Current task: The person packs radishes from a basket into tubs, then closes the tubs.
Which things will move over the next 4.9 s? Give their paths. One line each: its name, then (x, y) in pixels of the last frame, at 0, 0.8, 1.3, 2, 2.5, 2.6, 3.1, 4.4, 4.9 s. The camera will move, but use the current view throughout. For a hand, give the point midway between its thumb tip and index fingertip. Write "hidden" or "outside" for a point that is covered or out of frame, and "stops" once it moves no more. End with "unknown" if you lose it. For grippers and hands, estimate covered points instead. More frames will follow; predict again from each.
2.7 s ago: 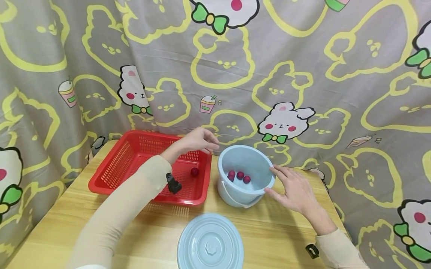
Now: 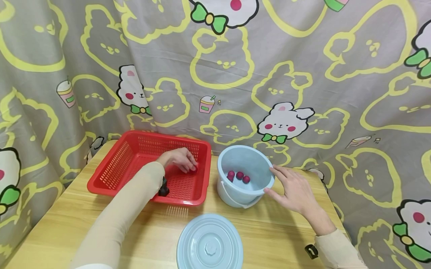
small red radish: (193, 170) (200, 148) (226, 152) (239, 169) hidden hidden hidden hidden hidden
left hand: (195, 169) (202, 149) (226, 152) (239, 165) (238, 168) (236, 172) (225, 199) (188, 251) (188, 254)
right hand: (269, 180) (269, 180) (269, 180) (269, 180) (270, 180) (270, 181) (268, 198) (239, 253) (238, 255)

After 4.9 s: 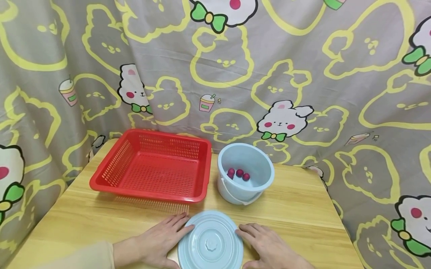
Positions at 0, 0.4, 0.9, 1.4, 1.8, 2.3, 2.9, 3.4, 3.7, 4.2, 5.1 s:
round light blue lid: (211, 243) (212, 243) (214, 244) (214, 245) (214, 246) (216, 245) (219, 244) (224, 239) (225, 232) (229, 217) (238, 192)
left hand: (189, 250) (192, 250) (193, 253) (192, 253) (193, 253) (192, 253) (193, 253) (194, 249) (195, 240) (199, 219) (210, 193)
right hand: (238, 251) (238, 251) (237, 254) (236, 255) (237, 255) (241, 256) (249, 257) (255, 254) (257, 248) (260, 230) (265, 203)

